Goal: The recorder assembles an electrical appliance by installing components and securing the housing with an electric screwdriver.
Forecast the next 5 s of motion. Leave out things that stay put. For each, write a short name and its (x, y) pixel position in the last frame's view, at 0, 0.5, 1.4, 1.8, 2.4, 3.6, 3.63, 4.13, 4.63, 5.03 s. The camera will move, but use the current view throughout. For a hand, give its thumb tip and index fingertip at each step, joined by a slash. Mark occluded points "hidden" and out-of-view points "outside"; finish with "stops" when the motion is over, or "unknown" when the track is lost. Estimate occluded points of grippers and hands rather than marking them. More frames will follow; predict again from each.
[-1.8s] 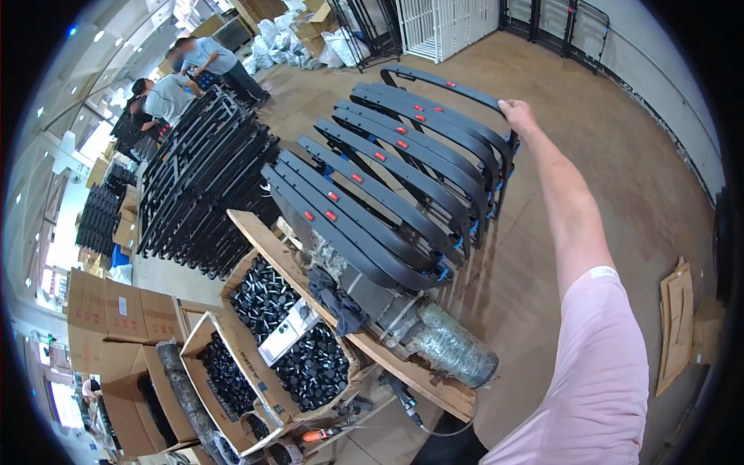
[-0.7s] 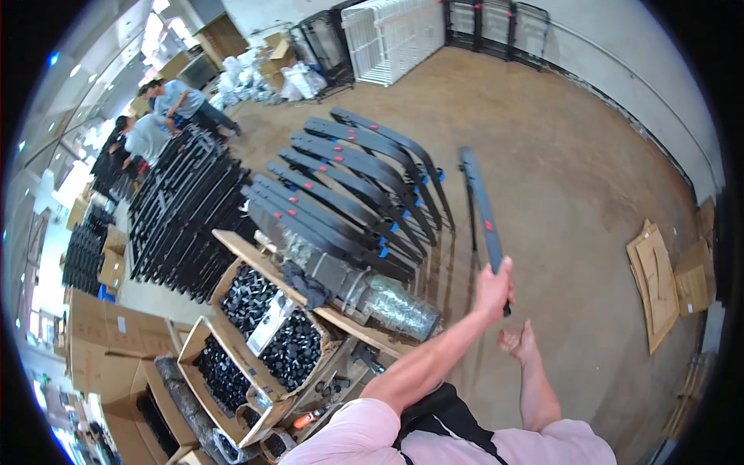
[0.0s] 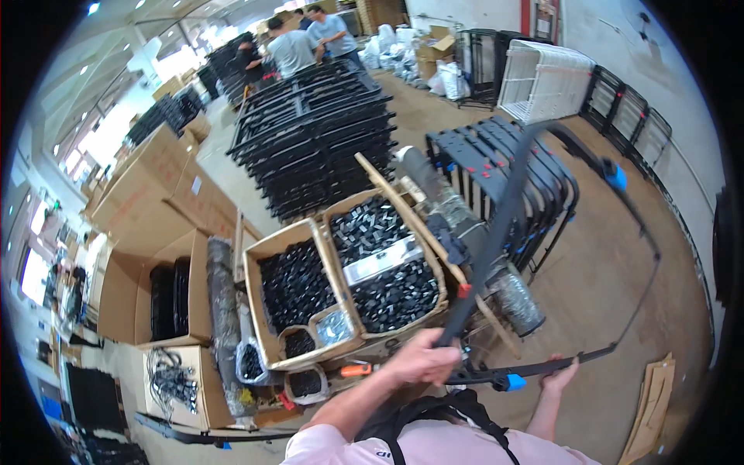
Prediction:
black metal frame with blue clips: (552, 267) (380, 273) (372, 312) (357, 324) stops
black power screwdriver with hose: (465, 358) (465, 358) (469, 343) (454, 344) (493, 361) (532, 305) (532, 305) (534, 295) (445, 173) (439, 164)
left hand: (460, 350)/(452, 353) (234, 362)/(240, 366) (228, 382)/(223, 383) (224, 385)/(215, 383) (404, 287)/(408, 285) (540, 285)/(540, 292) (540, 285)/(540, 292) (546, 274)/(545, 282) (446, 158)/(450, 167) (439, 151)/(443, 158)
right hand: (580, 359)/(566, 357) (576, 286)/(575, 295) (469, 338)/(473, 335) (456, 338)/(464, 329) (492, 372)/(498, 375) (525, 314)/(528, 326) (524, 315)/(527, 326) (527, 306)/(531, 314) (447, 186)/(452, 187) (442, 174)/(447, 178)

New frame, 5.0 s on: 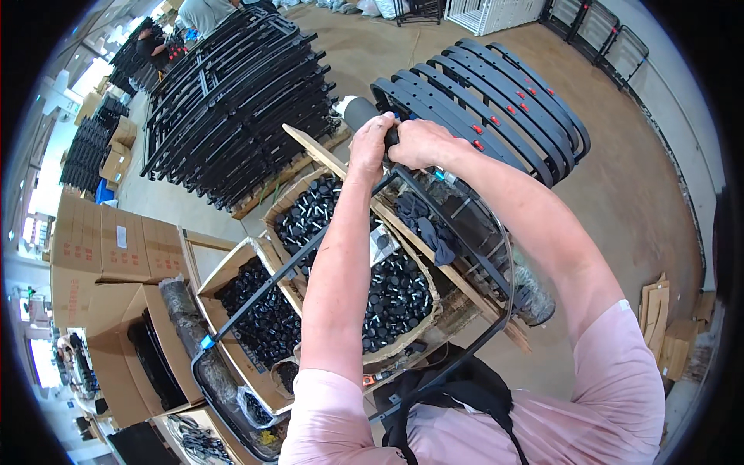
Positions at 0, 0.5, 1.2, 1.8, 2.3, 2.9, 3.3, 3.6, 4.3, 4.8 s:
black power screwdriver with hose: (393, 139) (393, 147) (344, 154) (245, 270) (249, 268) (254, 269) (246, 267) (239, 280) (393, 441) (386, 439)
left hand: (388, 115)/(397, 123) (386, 121)/(396, 130) (327, 130)/(340, 136) (229, 247)/(242, 247) (234, 251)/(247, 251) (238, 251)/(251, 251) (233, 250)/(245, 248) (224, 262)/(236, 262) (390, 433)/(396, 429) (382, 428)/(389, 423)
right hand: (401, 154)/(408, 153) (396, 165)/(403, 168) (346, 179)/(361, 173) (249, 284)/(265, 278) (255, 281)/(273, 276) (262, 287)/(274, 285) (259, 284)/(267, 283) (252, 299)/(264, 291) (397, 452)/(419, 441) (394, 451)/(408, 436)

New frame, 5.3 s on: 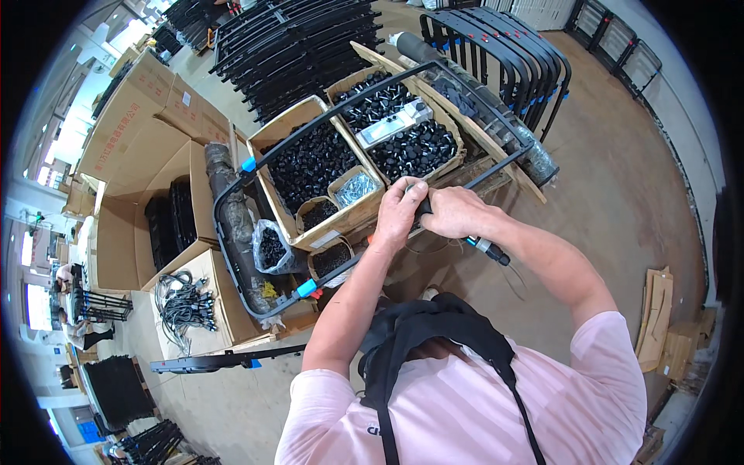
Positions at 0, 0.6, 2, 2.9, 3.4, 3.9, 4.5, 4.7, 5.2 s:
black power screwdriver with hose: (424, 207) (427, 205) (279, 214) (276, 210) (274, 207) (275, 210) (278, 207) (284, 205) (283, 203)
left hand: (422, 184)/(426, 187) (425, 183)/(429, 186) (271, 201)/(278, 217) (270, 197)/(270, 213) (269, 194)/(268, 210) (270, 197)/(269, 213) (274, 195)/(272, 210) (279, 193)/(275, 208) (279, 191)/(273, 207)
right hand: (429, 219)/(440, 217) (430, 223)/(436, 220) (294, 223)/(281, 200) (289, 221)/(279, 195) (285, 217)/(276, 201) (289, 220)/(280, 207) (292, 219)/(282, 197) (297, 217)/(288, 193) (297, 215)/(288, 192)

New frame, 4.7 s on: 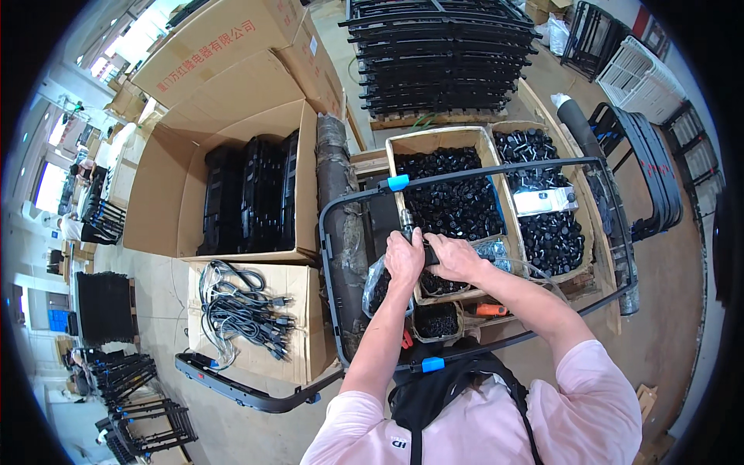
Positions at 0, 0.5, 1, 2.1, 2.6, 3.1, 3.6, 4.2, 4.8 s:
black power screwdriver with hose: (417, 245) (416, 242) (416, 242) (407, 240) (405, 252) (441, 298) (457, 375) (436, 399) (421, 392)
left hand: (418, 230)/(401, 239) (416, 226)/(398, 236) (416, 224)/(394, 232) (413, 225)/(390, 231) (411, 235)/(388, 241) (443, 278)/(441, 285) (460, 355)/(458, 361) (437, 390)/(435, 393) (422, 381)/(419, 385)
right hand: (431, 268)/(430, 236) (430, 265)/(429, 234) (427, 262)/(427, 227) (422, 264)/(420, 242) (422, 274)/(420, 251) (453, 331)/(455, 299) (603, 278)/(610, 260) (454, 415)/(449, 398) (435, 412)/(435, 389)

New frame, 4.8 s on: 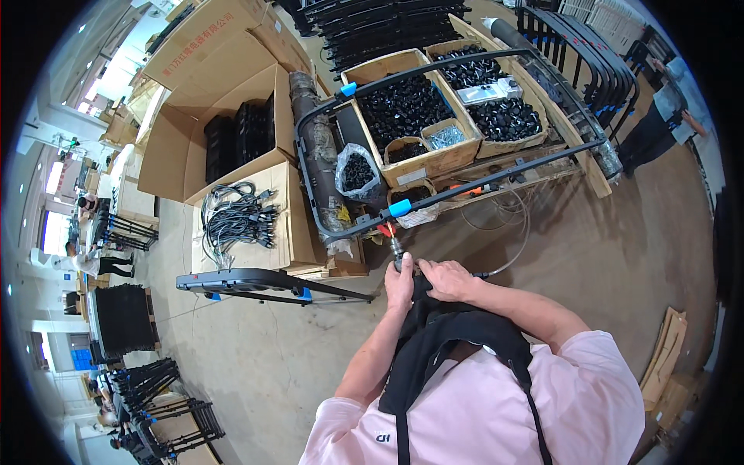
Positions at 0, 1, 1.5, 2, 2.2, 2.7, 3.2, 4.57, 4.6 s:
black power screwdriver with hose: (409, 271) (406, 266) (408, 270) (423, 267) (424, 266) (421, 257) (419, 255) (521, 217) (528, 206)
left hand: (406, 254)/(407, 267) (402, 249)/(402, 260) (405, 255)/(406, 266) (421, 250)/(421, 262) (420, 248)/(420, 260) (420, 244)/(416, 257) (419, 240)/(416, 252) (473, 234)/(475, 235) (479, 222)/(481, 223)
right hand: (430, 293)/(423, 263) (425, 285)/(417, 268) (429, 291)/(422, 274) (441, 289)/(435, 263) (440, 288)/(435, 260) (441, 284)/(435, 248) (438, 279)/(429, 256) (514, 240)/(525, 222) (521, 228)/(533, 211)

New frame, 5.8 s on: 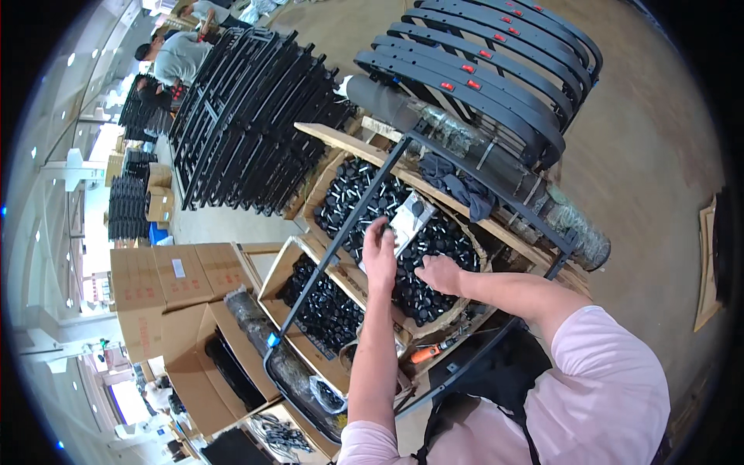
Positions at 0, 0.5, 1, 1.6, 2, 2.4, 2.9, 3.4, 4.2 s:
black threaded knob foot: (385, 229) (389, 144) (395, 144) (401, 137) (397, 137) (396, 142) (399, 144) (402, 139) (405, 140)
black threaded knob foot: (421, 269) (464, 285) (545, 273) (572, 266) (571, 262) (563, 254) (566, 257) (568, 261) (577, 255)
left hand: (389, 232)/(385, 220) (397, 145)/(391, 132) (393, 145)/(388, 133) (403, 136)/(401, 127) (400, 134)/(401, 123) (404, 139)/(402, 128) (406, 140)/(404, 130) stops
right hand: (427, 275)/(427, 273) (471, 295)/(463, 284) (541, 284)/(537, 268) (572, 277)/(569, 261) (568, 271)/(574, 255) (559, 260)/(569, 251) (563, 264)/(576, 253) (556, 281)/(575, 264) (579, 275)/(586, 261)

